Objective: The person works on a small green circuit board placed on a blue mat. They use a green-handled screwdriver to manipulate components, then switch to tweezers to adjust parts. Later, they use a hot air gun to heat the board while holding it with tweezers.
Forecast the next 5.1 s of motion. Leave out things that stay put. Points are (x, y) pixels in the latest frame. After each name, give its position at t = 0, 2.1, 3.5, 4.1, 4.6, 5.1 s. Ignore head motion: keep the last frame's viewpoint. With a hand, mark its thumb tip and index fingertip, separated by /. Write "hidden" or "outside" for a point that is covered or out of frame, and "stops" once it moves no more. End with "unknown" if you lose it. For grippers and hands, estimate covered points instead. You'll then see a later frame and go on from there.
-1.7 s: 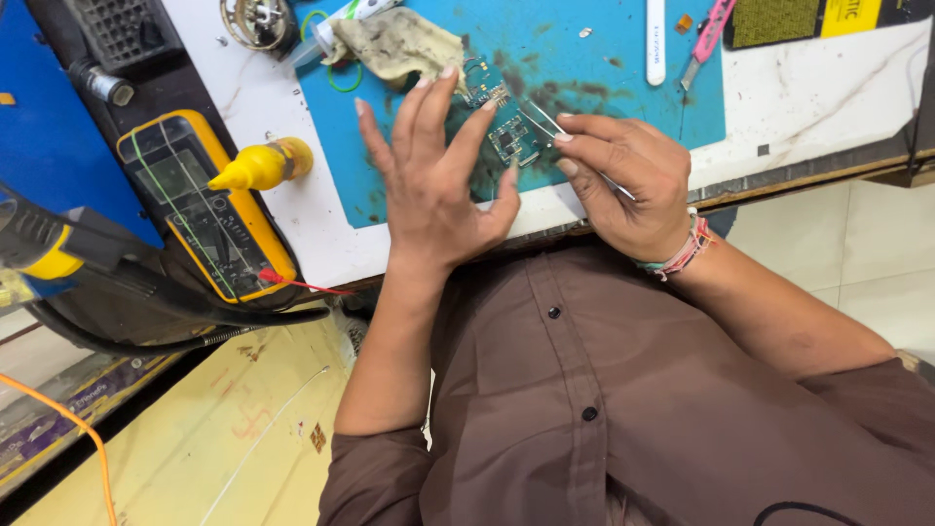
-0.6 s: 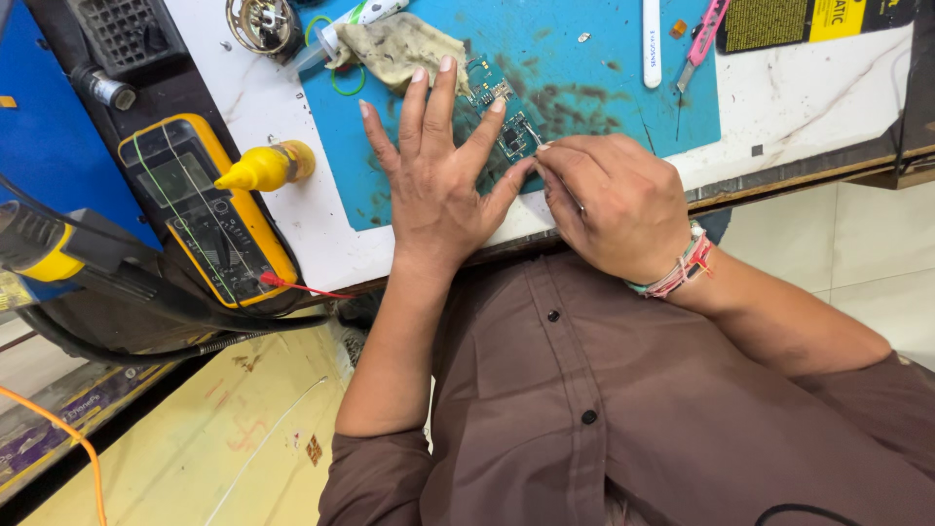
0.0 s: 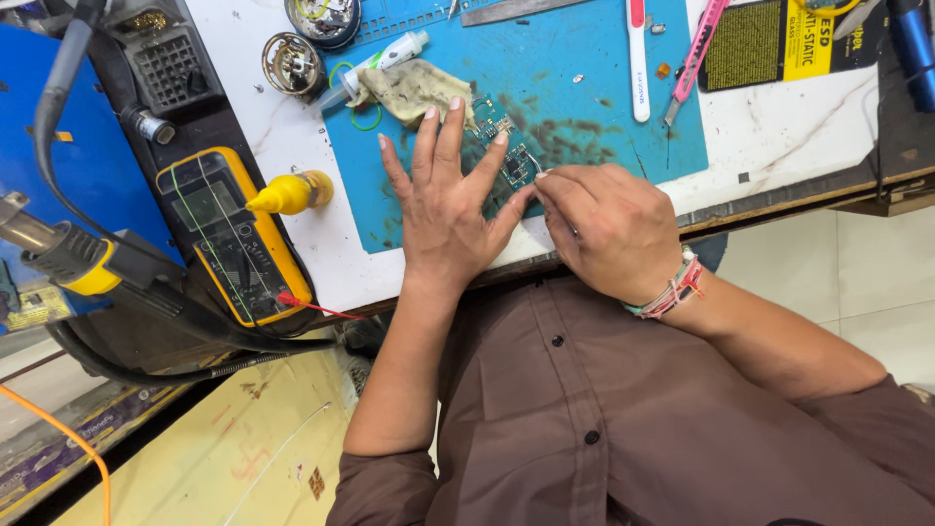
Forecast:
metal tweezers: (552, 193) (615, 29) stops
left hand: (531, 190)/(502, 136) (525, 187)/(504, 157) stops
right hand: (546, 201)/(541, 177) outside (572, 192)/(589, 186) stops

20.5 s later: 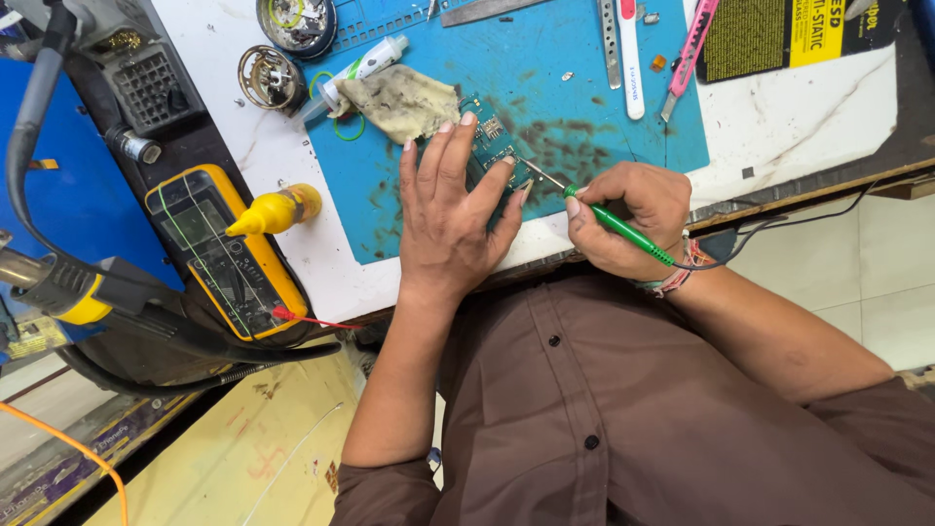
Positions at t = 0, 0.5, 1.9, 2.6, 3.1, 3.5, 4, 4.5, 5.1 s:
small green circuit board: (495, 145) (497, 149) (509, 177) (509, 177) (509, 177) (509, 177) (513, 180) (535, 213) (535, 213)
stained cream cloth: (403, 102) (403, 102) (403, 102) (409, 102) (428, 81) stops
black and yellow hot air gun: (92, 302) (92, 302) (92, 302) (92, 302) (92, 302) (89, 294) outside (536, 248) (494, 222)
left hand: (522, 195)/(508, 162) (522, 196)/(493, 152) (479, 204)/(461, 157) (472, 173)/(416, 122) (416, 257)/(386, 231) (178, 310)/(166, 318) (121, 386)/(45, 400) (487, 342)/(453, 294) (489, 325)/(449, 275)
right hand: (572, 198)/(591, 197) (574, 198)/(591, 201) outside unknown

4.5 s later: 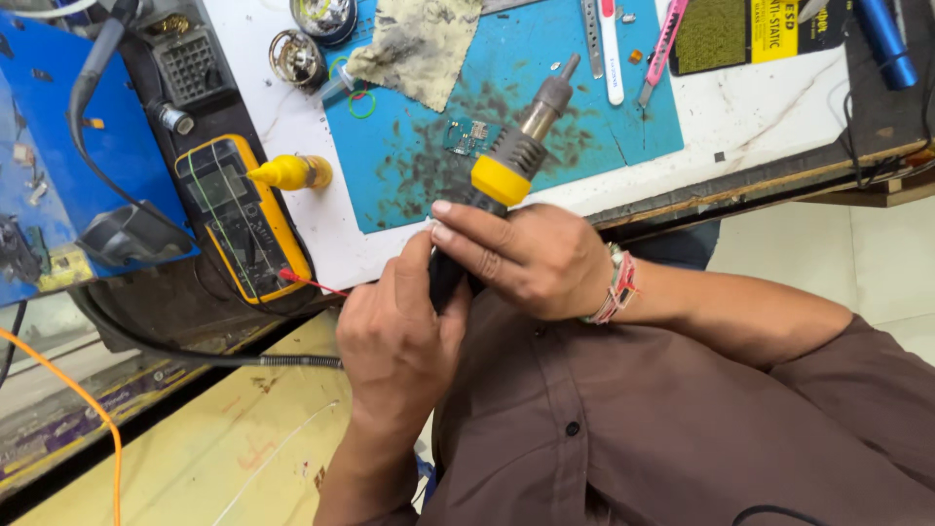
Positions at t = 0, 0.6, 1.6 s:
metal tweezers: (592, 34) (592, 34) outside
black and yellow hot air gun: (500, 181) (464, 160) (402, 194)
left hand: (460, 283)/(427, 225) (464, 270)/(431, 232) (380, 270)/(360, 231)
right hand: (486, 253)/(441, 230) (436, 245)/(409, 213) (606, 28)/(614, 9)

